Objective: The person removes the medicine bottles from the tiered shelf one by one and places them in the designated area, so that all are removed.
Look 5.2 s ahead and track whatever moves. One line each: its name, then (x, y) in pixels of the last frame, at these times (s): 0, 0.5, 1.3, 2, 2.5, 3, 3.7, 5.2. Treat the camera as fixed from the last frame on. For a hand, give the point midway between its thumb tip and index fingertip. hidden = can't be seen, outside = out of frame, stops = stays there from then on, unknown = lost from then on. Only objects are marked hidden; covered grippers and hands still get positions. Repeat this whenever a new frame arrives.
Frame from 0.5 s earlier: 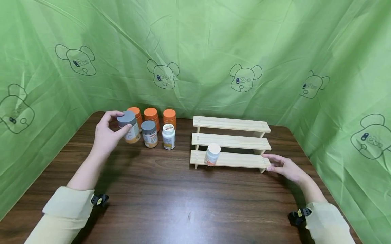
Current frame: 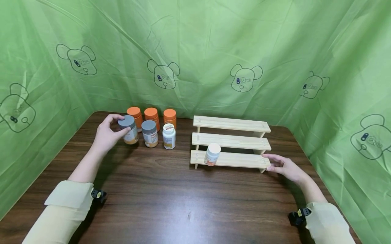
left hand: (123, 123) (125, 126) (127, 124) (146, 120) (167, 127) (186, 134) (204, 143) (214, 150)

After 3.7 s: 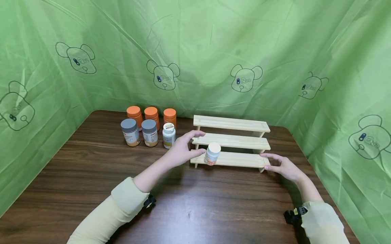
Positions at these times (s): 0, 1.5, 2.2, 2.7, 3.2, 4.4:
small white bottle with orange and blue label: (213, 154) (213, 154) (209, 156) (202, 157) (195, 155) (171, 149)
left hand: (205, 143) (214, 150) (210, 151) (204, 152) (196, 151) (170, 145)

